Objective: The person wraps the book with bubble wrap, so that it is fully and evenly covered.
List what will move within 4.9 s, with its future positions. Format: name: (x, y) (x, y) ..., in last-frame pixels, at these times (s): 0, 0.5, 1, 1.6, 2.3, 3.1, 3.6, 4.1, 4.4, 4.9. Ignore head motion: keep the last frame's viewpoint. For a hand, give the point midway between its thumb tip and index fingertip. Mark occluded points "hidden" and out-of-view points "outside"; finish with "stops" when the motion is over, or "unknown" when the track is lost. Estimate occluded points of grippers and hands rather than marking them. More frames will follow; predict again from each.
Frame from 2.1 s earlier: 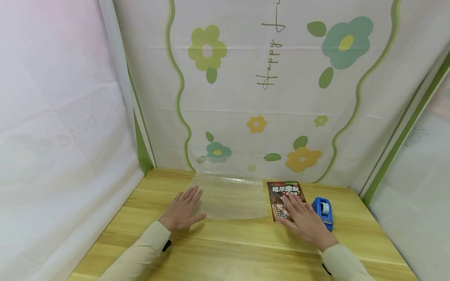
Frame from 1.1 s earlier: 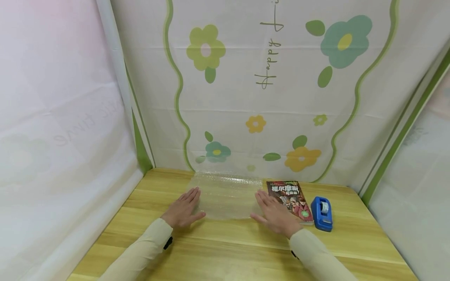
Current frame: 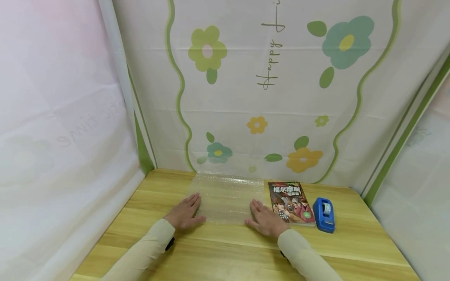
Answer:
clear bubble wrap sheet: (229, 197) (227, 198) (225, 199) (225, 199) (223, 200) (221, 202) stops
left hand: (201, 210) (202, 213) (203, 215) (198, 212) (201, 220) (193, 209) (192, 211) unknown

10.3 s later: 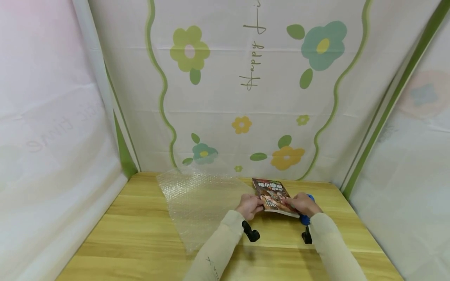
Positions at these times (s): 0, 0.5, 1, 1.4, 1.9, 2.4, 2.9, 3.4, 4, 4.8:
illustrated paperback book: (274, 197) (273, 194) (272, 188) (266, 182) (250, 179) (230, 182) (214, 186) (208, 190) (205, 194) (205, 195)
left hand: (265, 201) (262, 200) (257, 193) (249, 188) (233, 186) (212, 189) (196, 194) (189, 197) (188, 200) (188, 201)
right hand: (291, 205) (291, 207) (289, 197) (282, 191) (266, 188) (246, 191) (228, 198) (221, 202) (218, 205) (218, 206)

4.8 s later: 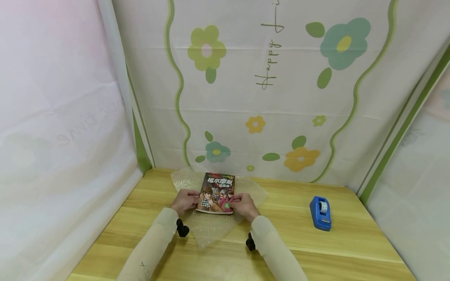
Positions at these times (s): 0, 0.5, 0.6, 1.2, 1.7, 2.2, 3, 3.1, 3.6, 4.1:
clear bubble wrap sheet: (214, 222) (214, 222) (214, 222) (214, 222) (214, 223) (217, 224) (232, 229) (234, 230) (244, 230) (250, 229)
illustrated paperback book: (217, 193) (215, 194) (215, 195) (216, 195) (216, 195) (218, 195) (232, 199) (235, 200) (245, 199) (250, 199)
left hand: (200, 198) (199, 203) (198, 205) (198, 206) (198, 212) (201, 214) (215, 220) (217, 220) (227, 219) (233, 217)
right hand: (229, 204) (228, 205) (228, 205) (233, 203) (234, 209) (238, 212) (253, 217) (255, 218) (266, 218) unknown

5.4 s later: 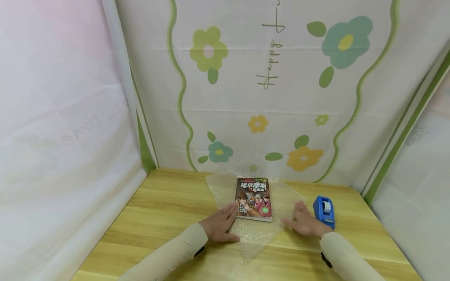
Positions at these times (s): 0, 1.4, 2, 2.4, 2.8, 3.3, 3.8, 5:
right hand: (292, 213) (304, 199) (289, 194) (285, 193) (283, 194) (275, 192) (264, 198) unknown

